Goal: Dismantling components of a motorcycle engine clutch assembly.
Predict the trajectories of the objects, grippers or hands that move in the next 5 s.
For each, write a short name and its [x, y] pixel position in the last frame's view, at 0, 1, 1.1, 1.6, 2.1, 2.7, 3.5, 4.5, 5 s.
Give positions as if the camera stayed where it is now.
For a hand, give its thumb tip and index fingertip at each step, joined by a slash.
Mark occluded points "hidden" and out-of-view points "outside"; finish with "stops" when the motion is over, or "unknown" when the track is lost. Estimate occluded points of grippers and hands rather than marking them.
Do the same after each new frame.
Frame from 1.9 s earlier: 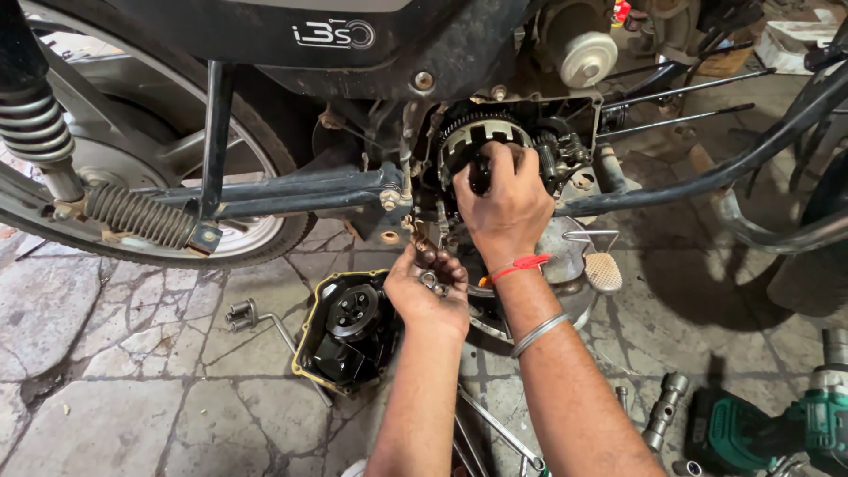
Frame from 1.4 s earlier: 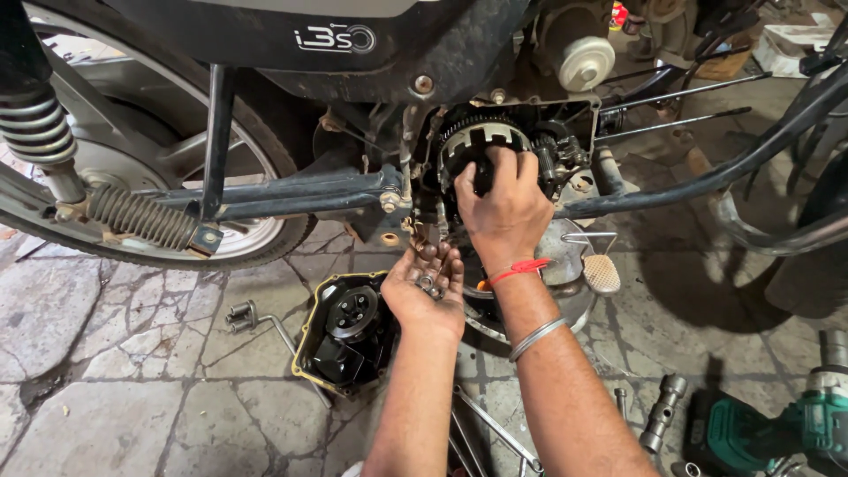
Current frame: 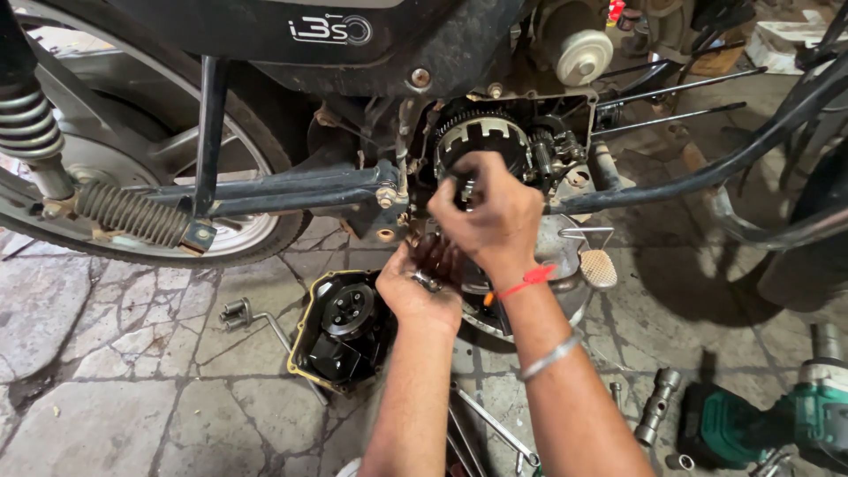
left hand: [400, 245]/[423, 236] [402, 246]/[411, 272] [403, 247]/[410, 273] [404, 249]/[414, 275] [408, 248]/[416, 275] [412, 245]/[419, 272] [412, 243]/[420, 266] [322, 294]/[333, 298] [304, 277]/[314, 271]
right hand: [455, 169]/[471, 158] [478, 154]/[507, 143] [480, 156]/[507, 144] [480, 150]/[505, 138] [476, 154]/[502, 145] [476, 157]/[501, 149] [475, 161]/[502, 153] [487, 229]/[490, 225] [514, 226]/[514, 229]

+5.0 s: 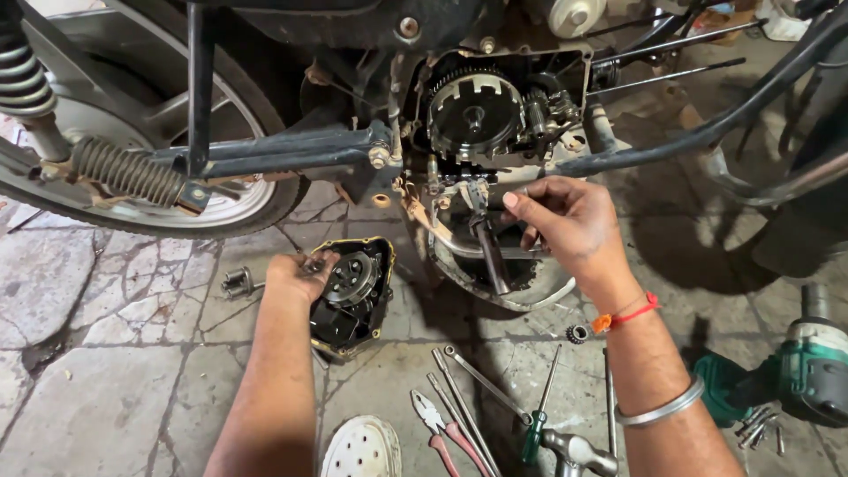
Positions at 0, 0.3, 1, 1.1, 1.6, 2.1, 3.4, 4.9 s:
round clutch basket with ring gear: [474, 113] [474, 113] [474, 113] [474, 113] [474, 113] [484, 100] [478, 117] [359, 190]
left hand: [304, 257]/[313, 251] [304, 258]/[319, 253] [290, 241]/[309, 224] [288, 239]/[310, 224] [300, 254]/[304, 252] [459, 140]/[410, 112] [433, 127]/[426, 115] [283, 200]/[312, 144]
right hand: [511, 200]/[512, 203] [512, 200]/[511, 200] [515, 210]/[511, 202] [513, 210]/[510, 202] [514, 173]/[521, 166] [465, 136]/[514, 65] [462, 142]/[493, 98] [447, 116]/[478, 132]

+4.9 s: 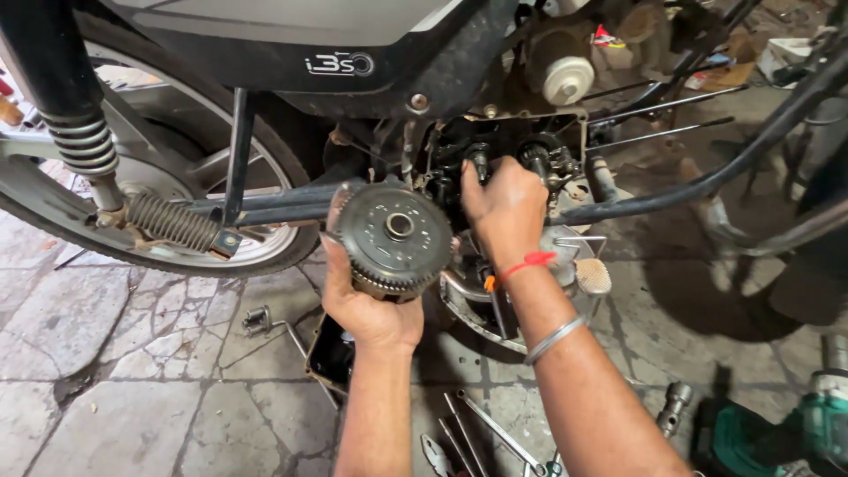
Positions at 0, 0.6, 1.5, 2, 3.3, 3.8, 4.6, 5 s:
round clutch basket with ring gear: [394, 240] [393, 246] [387, 246] [342, 262] [380, 312] [372, 312] [360, 309] [360, 309]
small metal shaft spacer ring: [477, 156] [478, 155] [479, 169] [483, 211] hidden hidden hidden hidden
left hand: [322, 242]/[347, 191] [327, 248]/[353, 195] [318, 245]/[347, 201] [286, 246]/[301, 208] [401, 312]/[360, 274] [395, 297]/[362, 274] [514, 265]/[467, 277] [520, 264]/[473, 275]
right hand: [466, 164]/[494, 178] [474, 155]/[485, 182] [492, 154]/[481, 177] [514, 190]/[489, 214] [455, 329]/[460, 334] [474, 304]/[483, 311] [537, 167]/[580, 155] [531, 161]/[566, 160]

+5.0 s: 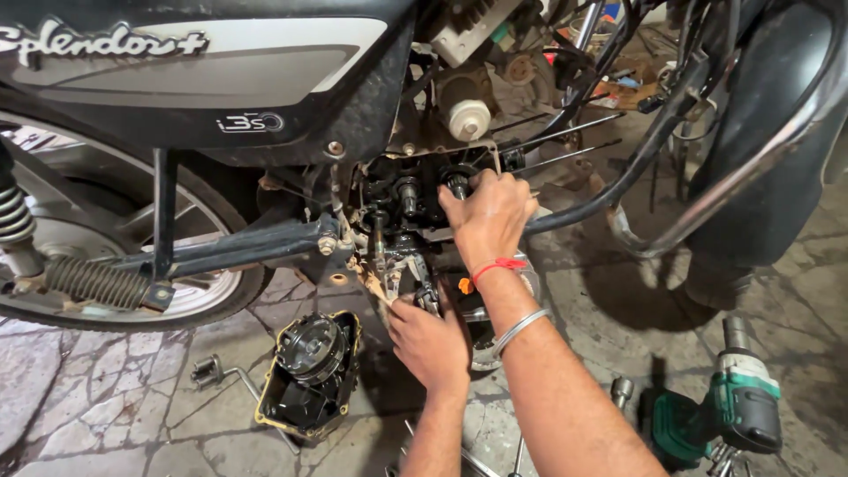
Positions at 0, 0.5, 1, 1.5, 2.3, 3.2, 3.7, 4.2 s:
small steel drive gear: [457, 184] [457, 191] [458, 198] [446, 236] hidden hidden hidden hidden
left hand: [445, 286]/[404, 301] [443, 287]/[406, 302] [441, 287]/[405, 302] [439, 281]/[405, 305] [436, 288]/[405, 302] [444, 296]/[431, 310] [409, 214]/[377, 193] [400, 221]/[379, 166]
right hand: [443, 191]/[474, 187] [444, 199]/[473, 194] [441, 203]/[476, 205] [428, 236]/[463, 240] [285, 406]/[280, 404] [265, 336]/[266, 310] [498, 242]/[516, 237] [505, 233]/[511, 262]

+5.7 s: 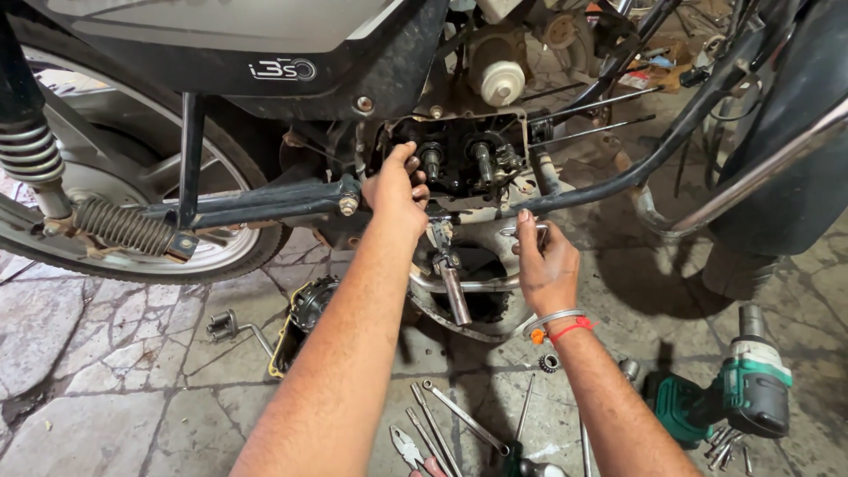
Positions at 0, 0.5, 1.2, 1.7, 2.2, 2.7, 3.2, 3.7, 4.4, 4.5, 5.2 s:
steel T-handle socket wrench: [440, 437] [440, 437] [440, 437] [444, 440] [465, 413] [472, 290] [443, 233] [434, 230] [439, 206] [431, 201] [413, 211]
left hand: [411, 144]/[408, 158] [402, 141]/[408, 147] [414, 150]/[415, 160] [413, 157]/[412, 166] [432, 180]/[426, 191] [431, 154]/[445, 160] [434, 157]/[434, 151] [433, 158]/[418, 190] [544, 359]/[490, 344] [536, 375]/[486, 343] [443, 236]/[447, 273]
right hand: [523, 213]/[522, 241] [519, 212]/[519, 239] [476, 470]/[492, 452] outside [514, 345]/[435, 362] [493, 315]/[456, 305] [466, 284]/[435, 274] [424, 278]/[410, 268] [468, 320]/[414, 300] [473, 326]/[435, 302] [411, 305]/[439, 279]

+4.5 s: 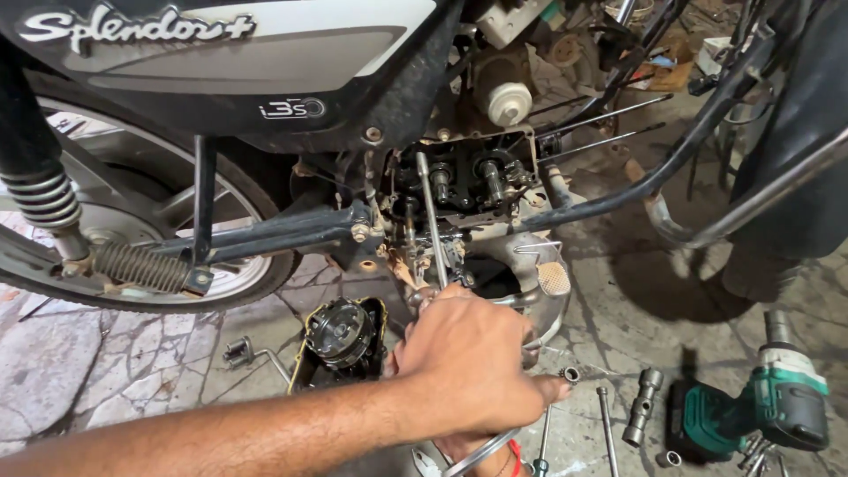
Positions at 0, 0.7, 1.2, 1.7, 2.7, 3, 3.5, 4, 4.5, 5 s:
steel T-handle socket wrench: [436, 241] [423, 243] [452, 247] [457, 252] [447, 251] [443, 259] [439, 261] [437, 250] [444, 268] [489, 319]
left hand: [559, 399]/[502, 365] [450, 251]/[456, 289] [470, 243]/[478, 270] [469, 238]/[476, 262] [453, 217]/[467, 242] [449, 216]/[465, 237] [442, 207]/[456, 229] [441, 204]/[455, 229] [442, 209]/[456, 235] [431, 186]/[430, 208]
right hand: [488, 346]/[446, 320] [420, 327]/[449, 298] [466, 360]/[496, 351] [465, 356]/[478, 362] [439, 402]/[437, 388] [445, 376]/[448, 380] [458, 382]/[461, 353] [470, 365]/[399, 410] [458, 336]/[399, 346] [481, 382]/[451, 390]

